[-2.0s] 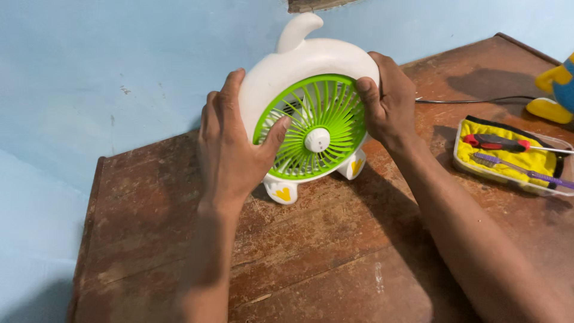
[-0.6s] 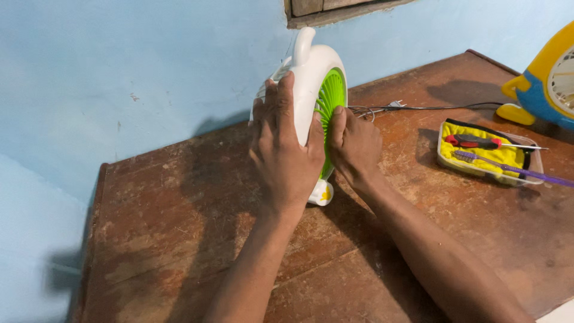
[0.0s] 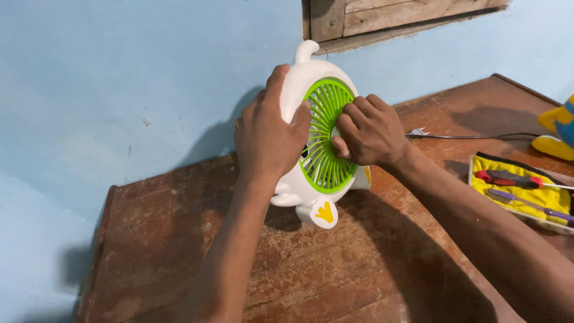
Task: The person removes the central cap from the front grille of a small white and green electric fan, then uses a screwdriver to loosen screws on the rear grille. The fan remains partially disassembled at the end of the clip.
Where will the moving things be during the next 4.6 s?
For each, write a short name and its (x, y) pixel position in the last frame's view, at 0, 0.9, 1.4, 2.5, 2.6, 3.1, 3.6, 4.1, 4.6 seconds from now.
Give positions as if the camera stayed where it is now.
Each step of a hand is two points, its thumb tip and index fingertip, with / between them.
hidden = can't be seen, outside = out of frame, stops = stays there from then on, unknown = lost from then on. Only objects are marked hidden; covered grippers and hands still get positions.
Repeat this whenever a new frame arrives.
white and green electric fan: (318, 133) (279, 130) (286, 143) (318, 155) (319, 154) (319, 153) (315, 157) (318, 157) (323, 160)
round white fan cap: (338, 136) (293, 128) (307, 147) (336, 168) (337, 168) (336, 164) (333, 167) (335, 169) (333, 178)
left hand: (303, 106)/(283, 63) (243, 111)/(221, 80) (258, 134)/(225, 95) (300, 153)/(274, 104) (300, 155)/(276, 105) (301, 155)/(275, 107) (299, 156)/(275, 107) (299, 160)/(277, 108) (294, 164)/(279, 107)
right hand: (332, 135)/(351, 129) (281, 125)/(309, 126) (302, 157)/(324, 134) (325, 172)/(352, 156) (329, 176)/(355, 156) (329, 159)/(336, 190) (331, 159)/(339, 186) (327, 179)/(354, 162) (330, 167)/(337, 200)

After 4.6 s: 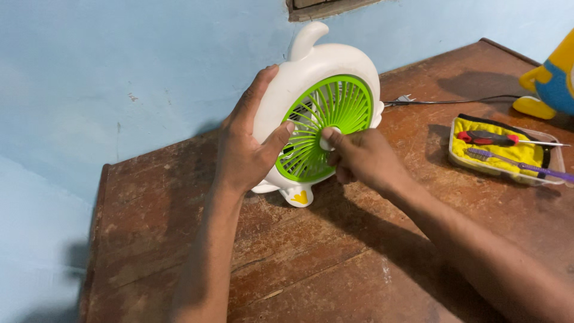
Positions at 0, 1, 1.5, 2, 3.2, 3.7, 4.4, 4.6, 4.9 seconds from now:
left hand: (290, 127)/(272, 68) (287, 126)/(270, 66) (297, 124)/(270, 65) (289, 111)/(258, 64) (289, 114)/(261, 69) stops
right hand: (326, 131)/(333, 164) (322, 147)/(353, 144) (325, 142)/(354, 126) (320, 145)/(347, 138) (321, 151)/(348, 138) (317, 144)/(341, 147) (323, 146)/(347, 134) (322, 146)/(343, 123) (321, 137)/(350, 146)

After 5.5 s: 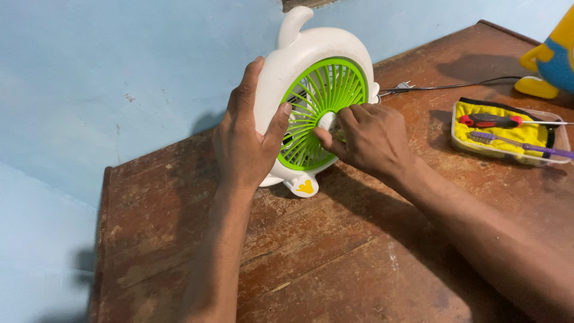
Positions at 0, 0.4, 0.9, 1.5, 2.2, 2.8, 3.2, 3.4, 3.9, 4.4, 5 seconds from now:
right hand: (317, 133)/(347, 126) (323, 140)/(345, 120) (323, 131)/(354, 118) (323, 138)/(347, 122) (321, 132)/(342, 112) (324, 141)/(325, 119) (325, 134)/(341, 107) (321, 135)/(334, 113) (327, 141)/(326, 115) (321, 136)/(335, 111) (324, 138)/(336, 108)

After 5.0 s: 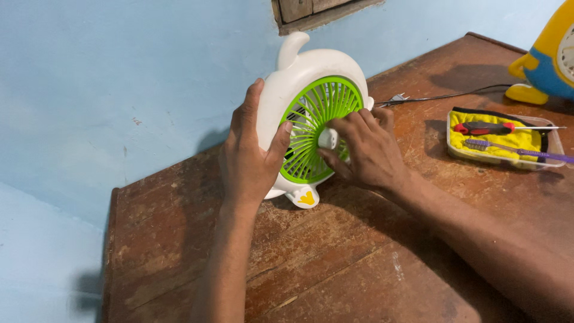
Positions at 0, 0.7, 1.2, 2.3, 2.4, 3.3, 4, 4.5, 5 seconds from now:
right hand: (321, 152)/(331, 123) (321, 152)/(324, 130) (319, 151)/(332, 123) (323, 153)/(325, 129) (325, 153)/(326, 130) (319, 154)/(330, 126) (328, 157)/(321, 140) (320, 153)/(328, 124) (324, 150)/(328, 131)

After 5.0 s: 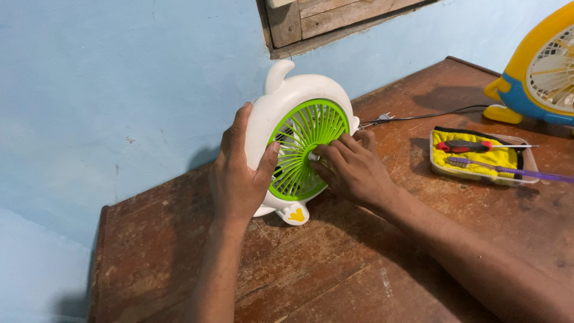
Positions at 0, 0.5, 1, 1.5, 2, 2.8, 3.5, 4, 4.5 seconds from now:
white and green electric fan: (300, 142) (302, 143) (305, 140) (271, 146) (304, 145) (303, 145) stops
round white fan cap: (316, 157) (372, 185) stops
left hand: (278, 145)/(246, 104) (280, 145)/(246, 107) (269, 151)/(235, 124) (254, 196)/(208, 179) (258, 172)/(225, 136) (269, 205)/(241, 190) (268, 200)/(231, 182) stops
right hand: (314, 168)/(318, 150) (345, 146)/(350, 141) (355, 174)/(349, 140) (349, 186)/(340, 155) (354, 181)/(353, 132) (357, 174)/(351, 138) (359, 173)/(351, 138) (360, 178)/(354, 161) (360, 174)/(349, 143)

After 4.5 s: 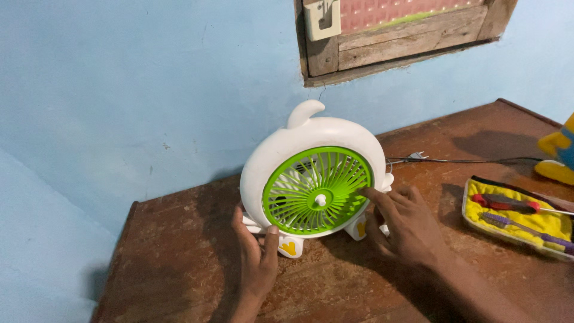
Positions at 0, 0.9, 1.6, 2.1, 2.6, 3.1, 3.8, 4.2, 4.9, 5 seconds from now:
right hand: (372, 220)/(364, 186) (373, 218)/(364, 186) (376, 218)/(370, 202) (374, 219)/(361, 184) (381, 222)/(372, 201) (382, 221)/(379, 197) (352, 226)/(360, 214) (321, 209)/(339, 211) (357, 208)/(364, 185) (373, 212)/(374, 177)

